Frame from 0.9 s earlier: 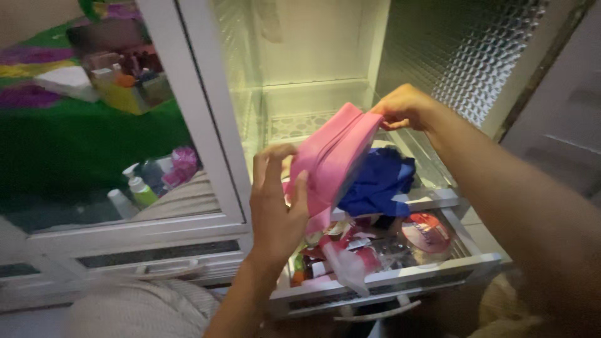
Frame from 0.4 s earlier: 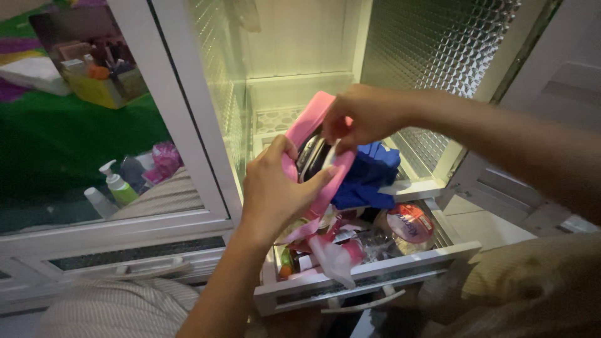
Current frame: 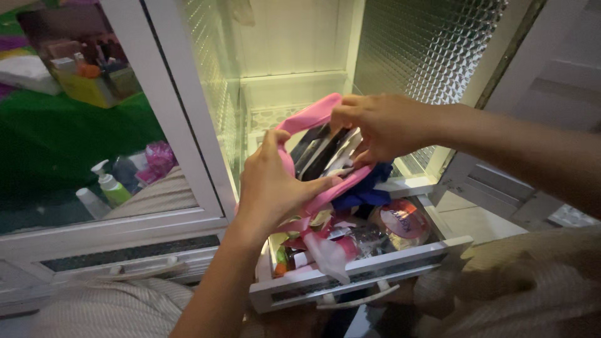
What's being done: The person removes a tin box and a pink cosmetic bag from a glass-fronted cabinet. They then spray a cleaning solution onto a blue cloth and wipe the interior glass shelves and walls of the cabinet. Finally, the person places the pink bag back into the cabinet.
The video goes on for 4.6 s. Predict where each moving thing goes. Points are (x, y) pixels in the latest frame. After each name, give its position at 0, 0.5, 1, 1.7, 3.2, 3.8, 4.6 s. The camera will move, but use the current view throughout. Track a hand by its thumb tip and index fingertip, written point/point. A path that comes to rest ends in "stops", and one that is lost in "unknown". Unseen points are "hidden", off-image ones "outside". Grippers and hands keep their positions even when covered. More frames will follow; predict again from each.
left hand: (338, 183)/(286, 137) (301, 170)/(299, 126) (313, 164)/(293, 148) (307, 174)/(313, 176) (320, 200)/(310, 158) (322, 198)/(314, 158) (334, 181)/(311, 151)
right hand: (357, 167)/(336, 134) (367, 174)/(333, 148) (359, 171)/(345, 154) (366, 179)/(357, 167) (362, 182)/(353, 171) (368, 177)/(357, 168) (356, 163)/(355, 163)

